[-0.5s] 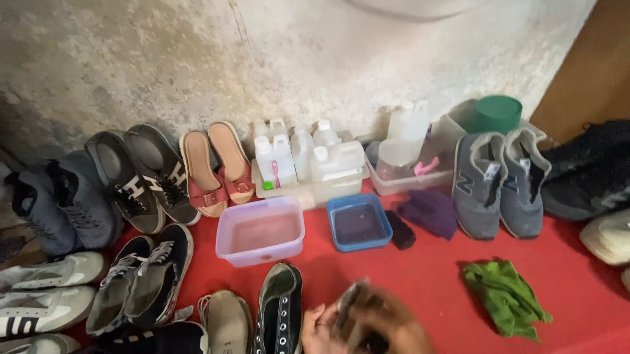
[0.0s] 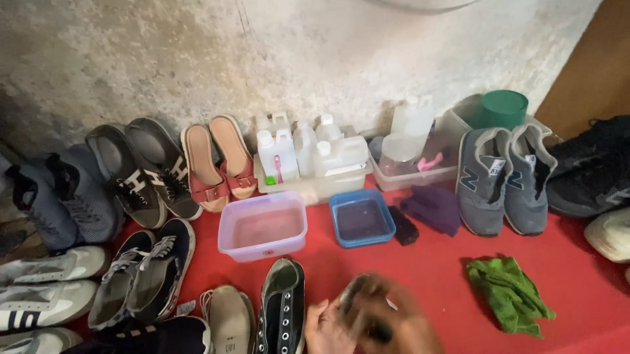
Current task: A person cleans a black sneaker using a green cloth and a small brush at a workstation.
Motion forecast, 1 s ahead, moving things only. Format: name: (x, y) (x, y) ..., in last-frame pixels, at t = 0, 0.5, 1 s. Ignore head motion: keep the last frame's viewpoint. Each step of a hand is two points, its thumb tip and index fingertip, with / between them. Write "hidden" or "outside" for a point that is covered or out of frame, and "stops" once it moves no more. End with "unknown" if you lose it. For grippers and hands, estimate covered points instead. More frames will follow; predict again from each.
left hand: (323, 303)/(348, 294) (327, 304)/(355, 280) (325, 306)/(359, 283)
right hand: (360, 330)/(354, 296) (360, 319)/(367, 287) (357, 316)/(356, 300)

